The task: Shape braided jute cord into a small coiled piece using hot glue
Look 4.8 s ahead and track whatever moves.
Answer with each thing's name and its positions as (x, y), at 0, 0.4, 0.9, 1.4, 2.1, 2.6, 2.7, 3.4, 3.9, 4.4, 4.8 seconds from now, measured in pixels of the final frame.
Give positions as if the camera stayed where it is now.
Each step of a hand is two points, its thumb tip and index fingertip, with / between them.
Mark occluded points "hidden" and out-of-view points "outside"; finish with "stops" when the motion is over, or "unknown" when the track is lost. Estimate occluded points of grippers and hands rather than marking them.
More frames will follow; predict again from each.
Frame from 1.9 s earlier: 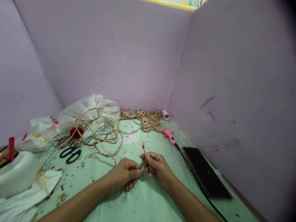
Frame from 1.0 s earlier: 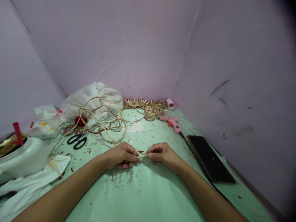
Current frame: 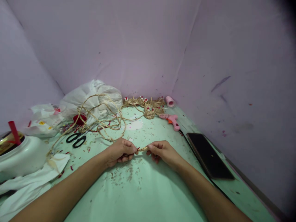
braided jute cord: (142, 149) (143, 150) (143, 142) (145, 145) (145, 147) (143, 155) stops
left hand: (139, 149)/(137, 154) (140, 153)/(137, 156) (139, 146)/(135, 151) (140, 150)/(136, 154) (138, 153)/(137, 158) (138, 155)/(139, 158) (138, 154)/(139, 158) (139, 153)/(141, 156) (133, 155)/(139, 159) (136, 153)/(140, 156) (137, 154)/(140, 156)
right hand: (146, 146)/(146, 154) (145, 147)/(147, 149) (146, 148)/(143, 145) (144, 148)/(147, 150) (154, 139)/(153, 140) (147, 157)/(144, 152) (147, 157)/(144, 154) (148, 155)/(145, 156) (150, 153)/(149, 156) (169, 132)/(167, 132) (150, 152)/(147, 150)

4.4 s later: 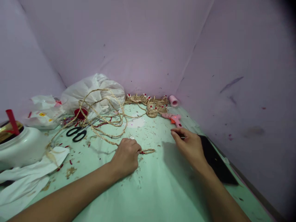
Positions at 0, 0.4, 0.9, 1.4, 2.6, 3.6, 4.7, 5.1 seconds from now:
braided jute cord: (146, 151) (144, 152) (143, 154) (144, 155) (146, 156) (144, 153) (139, 151) (138, 150)
left hand: (137, 151)/(141, 154) (138, 151)/(140, 154) (138, 152)/(141, 155) (142, 157)/(141, 157) (140, 154)/(140, 157) (137, 152)/(137, 156) stops
right hand: (173, 132)/(170, 131) (151, 150)/(148, 148) (147, 154)/(145, 154) (149, 157)/(145, 154) (154, 151)/(153, 153) (149, 158)/(148, 152) (142, 153)/(141, 153) (145, 153)/(141, 153)

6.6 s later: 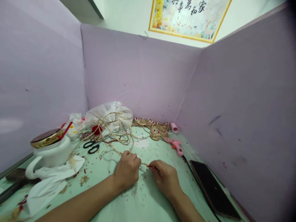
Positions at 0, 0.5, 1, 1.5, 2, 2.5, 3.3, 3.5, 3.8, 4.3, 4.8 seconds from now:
left hand: (137, 164)/(139, 167) (142, 171)/(143, 174) (133, 161)/(138, 163) (135, 157)/(137, 160) (134, 160)/(137, 163) (133, 160)/(136, 164) (137, 164)/(140, 167) (138, 165)/(141, 168) (137, 163)/(139, 167) (135, 163)/(136, 168) (139, 167)/(137, 172)
right hand: (152, 168)/(148, 169) (149, 170)/(146, 173) (158, 168)/(156, 158) (156, 175)/(156, 172) (158, 169)/(157, 172) (159, 167)/(156, 165) (147, 167)/(144, 162) (147, 168)/(145, 169) (152, 168)/(150, 171) (155, 171)/(151, 169) (152, 175)/(150, 165)

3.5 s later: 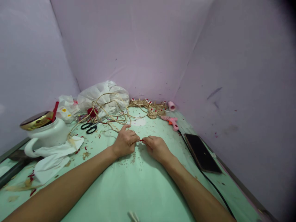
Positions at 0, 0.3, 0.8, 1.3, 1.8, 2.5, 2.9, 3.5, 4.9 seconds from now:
braided jute cord: (141, 141) (142, 140) (141, 141) (142, 144) (145, 143) (145, 142) (146, 141) (144, 137) (146, 109)
left hand: (135, 140)/(138, 142) (134, 139)/(136, 142) (132, 138)/(133, 143) (136, 142)/(135, 146) (135, 140)/(136, 145) (133, 140)/(136, 143) (133, 139)/(135, 143) (134, 136)/(135, 140) (146, 112)/(145, 116)
right hand: (144, 142)/(142, 144) (148, 142)/(147, 144) (151, 144)/(147, 143) (149, 147)/(147, 139) (157, 145)/(154, 143) (159, 142)/(153, 143) (160, 142)/(155, 143) (164, 137)/(161, 136) (161, 143)/(157, 144)

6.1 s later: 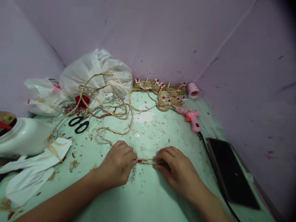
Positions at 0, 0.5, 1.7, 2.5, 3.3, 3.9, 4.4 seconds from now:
braided jute cord: (146, 162) (147, 153) (145, 157) (145, 153) (148, 154) (148, 152) (149, 156)
left hand: (135, 159)/(135, 164) (133, 155)/(136, 158) (135, 156)/(140, 155) (135, 156)/(133, 157) (136, 153)/(136, 159) (134, 153)/(133, 159) (137, 154)/(134, 162)
right hand: (157, 163)/(157, 163) (191, 148)/(190, 149) (158, 161)/(153, 163) (167, 155)/(165, 159) (158, 150)/(161, 150) (163, 150)/(162, 150) (164, 151)/(161, 151)

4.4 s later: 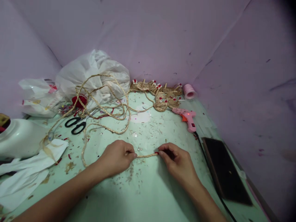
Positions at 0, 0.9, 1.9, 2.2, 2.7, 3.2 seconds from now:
pink hot glue gun: (187, 117) (187, 117) (185, 115) (190, 113) (189, 149) (184, 160)
left hand: (134, 154)/(131, 162) (130, 156)/(131, 159) (129, 155)/(131, 159) (128, 156)/(131, 159) (130, 155)/(132, 158) (131, 155)/(132, 159)
right hand: (160, 150)/(158, 151) (169, 146)/(164, 145) (187, 119)/(188, 119) (184, 117)/(184, 117) (189, 158)/(178, 155) (191, 171)/(180, 167)

